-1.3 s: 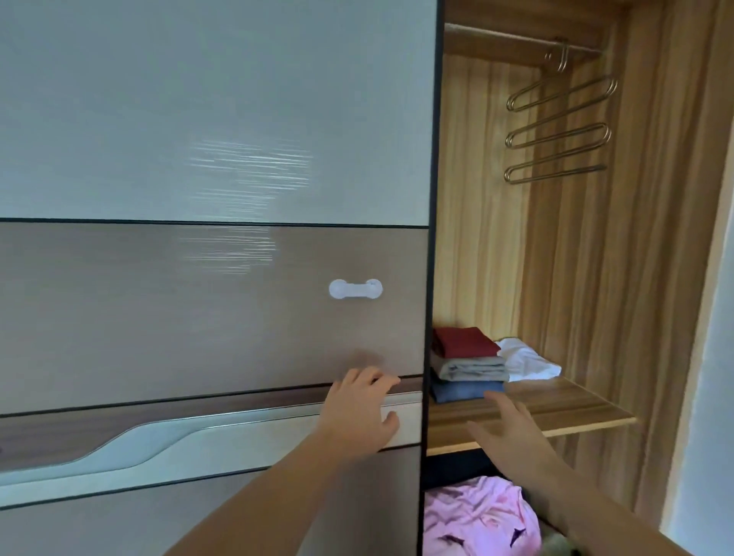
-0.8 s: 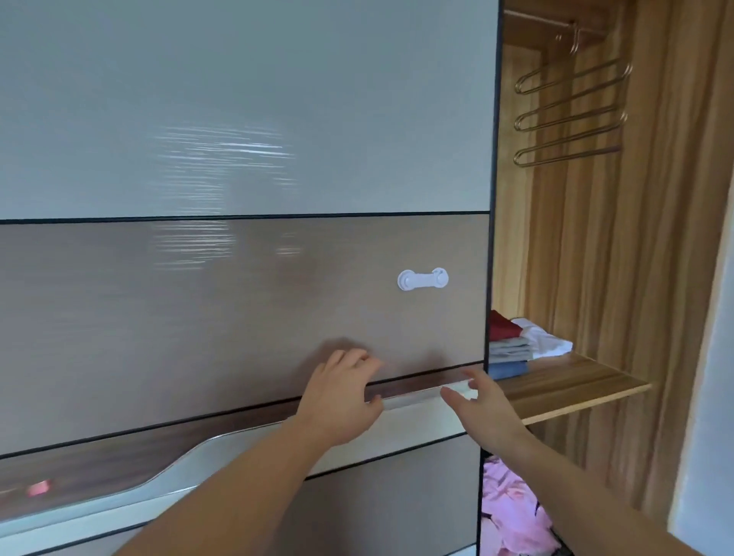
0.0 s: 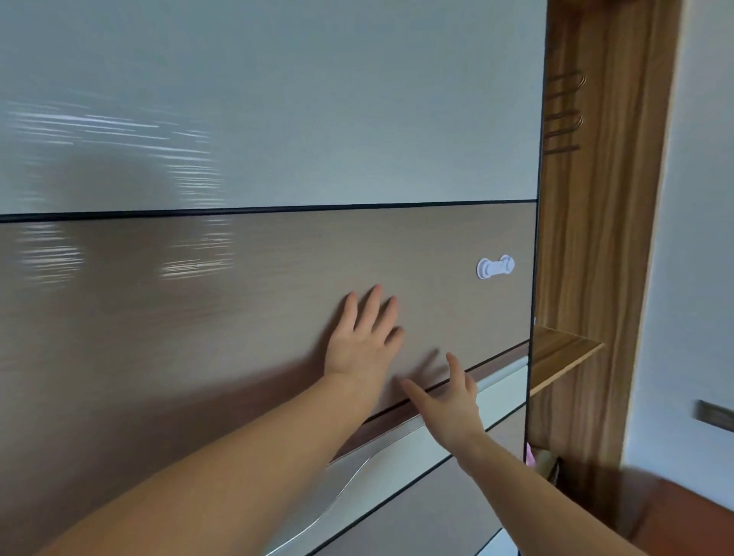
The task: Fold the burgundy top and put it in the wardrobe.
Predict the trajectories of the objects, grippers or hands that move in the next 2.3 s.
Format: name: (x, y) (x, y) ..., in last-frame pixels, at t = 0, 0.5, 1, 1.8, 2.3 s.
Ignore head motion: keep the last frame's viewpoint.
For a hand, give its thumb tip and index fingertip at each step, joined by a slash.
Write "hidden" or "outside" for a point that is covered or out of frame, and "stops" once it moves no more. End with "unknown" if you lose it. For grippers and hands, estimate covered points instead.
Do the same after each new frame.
grey and beige sliding wardrobe door: (298, 281) (324, 273) (390, 267) (481, 249) (524, 241)
left hand: (379, 359)/(402, 316) (395, 350)/(421, 309) (457, 335)/(477, 293) (559, 292)/(563, 267) (588, 280)/(597, 257)
right hand: (403, 379)/(447, 351) (400, 366)/(444, 348) (458, 343)/(493, 329) (548, 309)/(562, 304) (583, 302)/(592, 294)

